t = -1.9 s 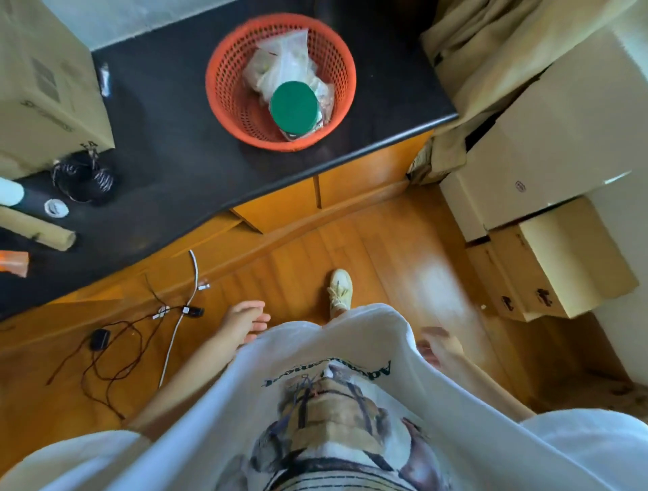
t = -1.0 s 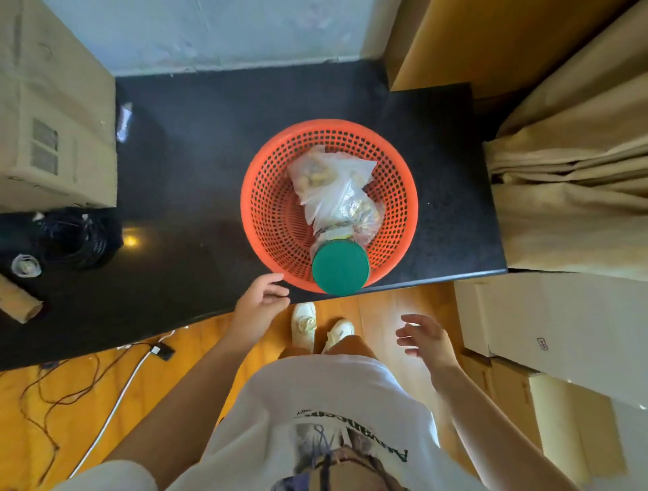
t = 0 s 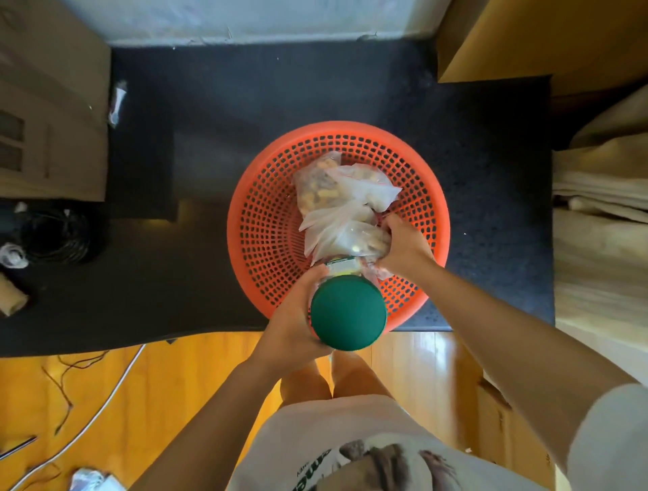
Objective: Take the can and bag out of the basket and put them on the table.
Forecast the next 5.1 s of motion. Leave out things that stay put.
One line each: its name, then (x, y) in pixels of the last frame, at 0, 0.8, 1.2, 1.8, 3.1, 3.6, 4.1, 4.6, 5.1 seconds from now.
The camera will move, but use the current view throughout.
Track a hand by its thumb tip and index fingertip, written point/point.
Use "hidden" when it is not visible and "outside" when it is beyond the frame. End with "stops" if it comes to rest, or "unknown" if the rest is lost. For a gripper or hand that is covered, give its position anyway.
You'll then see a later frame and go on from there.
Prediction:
clear jar with green lid: (346, 302) (294, 331) outside outside outside outside outside outside outside
clear zip bag of nuts: (377, 258) outside outside outside outside outside outside outside outside
left hand: (351, 346)/(331, 264) (273, 308)/(304, 277) (377, 480)/outside outside outside unknown
right hand: (377, 260)/(380, 234) outside/(458, 483) outside outside outside outside outside outside outside

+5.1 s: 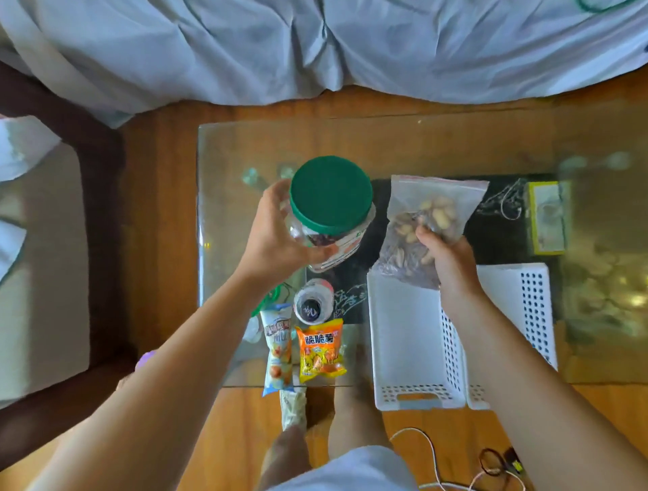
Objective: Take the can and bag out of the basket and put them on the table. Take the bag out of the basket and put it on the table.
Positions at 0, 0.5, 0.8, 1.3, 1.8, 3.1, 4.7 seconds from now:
clear jar with green lid: (332, 211) (334, 236) (333, 237) (332, 234) (332, 234) hidden hidden
clear zip bag of nuts: (427, 231) (395, 225) (391, 228) (392, 229) (364, 272) hidden hidden
left hand: (334, 249)/(295, 186) (329, 267)/(312, 218) (327, 268)/(313, 216) (301, 259)/(287, 216) (207, 449)/(206, 412) outside outside
right hand: (418, 226)/(424, 219) (387, 228)/(397, 220) (388, 228)/(391, 223) (403, 234)/(408, 222) (336, 363)/(331, 352) outside outside

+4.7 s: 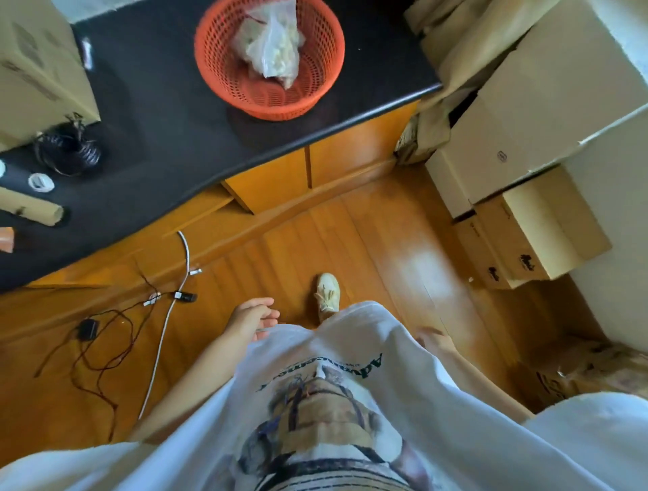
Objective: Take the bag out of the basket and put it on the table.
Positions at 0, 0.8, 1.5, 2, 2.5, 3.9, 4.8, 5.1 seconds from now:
clear zip bag of nuts: (248, 38) (248, 38) (248, 38) (257, 43) (254, 44) (314, 224) outside outside
clear zip bag of nuts: (280, 59) (280, 59) (280, 59) (279, 63) (283, 71) (306, 360) outside outside
left hand: (266, 310)/(274, 300) (193, 192)/(198, 194) (233, 54)/(244, 28) (239, 49)/(259, 20) (241, 45)/(239, 33) (295, 241)/(322, 237) outside outside
right hand: (415, 332)/(412, 331) (325, 155)/(323, 159) (289, 70)/(296, 51) (287, 73)/(296, 53) (288, 84)/(298, 76) (299, 355)/(329, 357) outside outside

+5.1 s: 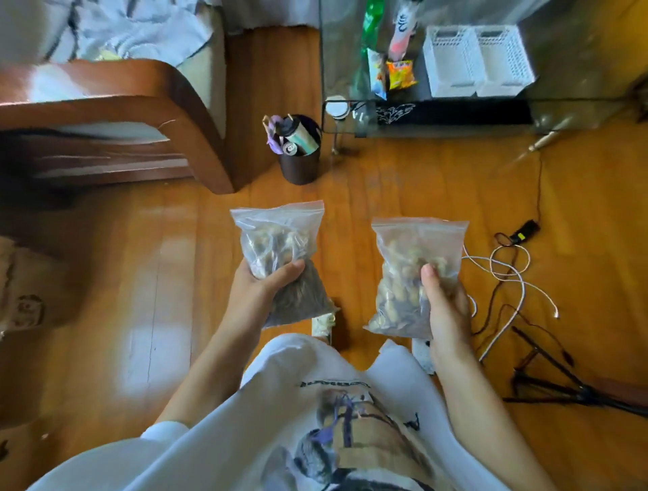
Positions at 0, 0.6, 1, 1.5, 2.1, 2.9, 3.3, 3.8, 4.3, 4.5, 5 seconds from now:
clear zip bag of nuts: (281, 263) (415, 109) (532, 2) outside outside (474, 14) (466, 28) (473, 13) stops
clear zip bag of nuts: (415, 277) (518, 169) (588, 82) (605, 9) outside (506, 16) (499, 31) (504, 22) (503, 15) stops
left hand: (307, 269)/(294, 248) (429, 117)/(420, 107) (542, 13)/(533, 6) outside outside (480, 10)/(473, 17) (473, 20)/(459, 32) (475, 11)/(463, 21) (472, 15)/(473, 13) (455, 42)/(454, 39) (443, 160)/(437, 160)
right hand: (419, 265)/(425, 258) (531, 154)/(530, 155) (600, 70)/(602, 66) outside outside (508, 6)/(508, 11) (500, 17)/(499, 30) (511, 12)/(514, 17) outside (494, 17)/(485, 19) (440, 53)/(434, 59)

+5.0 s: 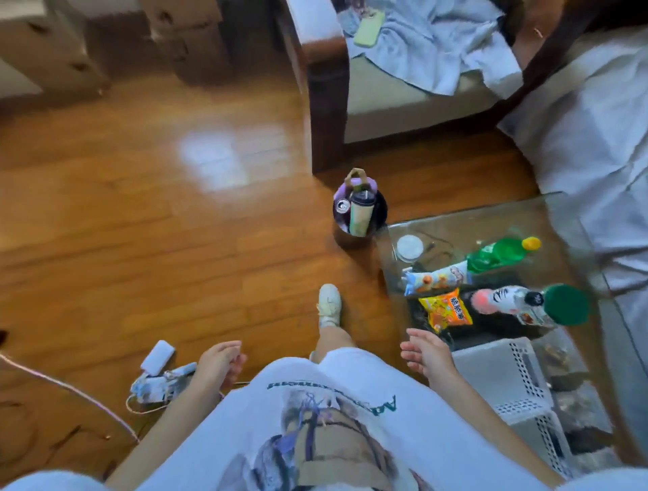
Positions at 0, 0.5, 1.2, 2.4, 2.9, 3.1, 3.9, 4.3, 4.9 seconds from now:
left hand: (235, 351)/(241, 344) (164, 276)/(171, 274) (56, 278)/(54, 272) outside outside outside outside outside outside
right hand: (412, 340)/(406, 333) (310, 225)/(312, 229) (117, 118)/(114, 123) outside outside outside outside outside outside

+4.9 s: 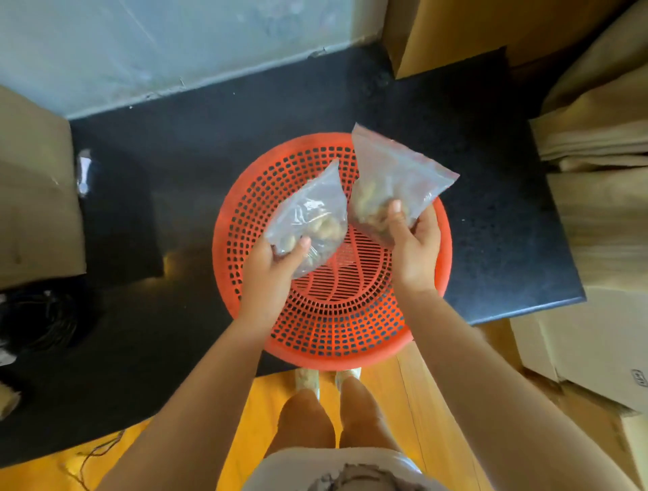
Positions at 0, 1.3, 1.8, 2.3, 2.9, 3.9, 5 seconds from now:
clear zip bag of nuts: (309, 221) hidden hidden outside hidden hidden outside
clear zip bag of nuts: (395, 187) hidden hidden hidden hidden hidden outside

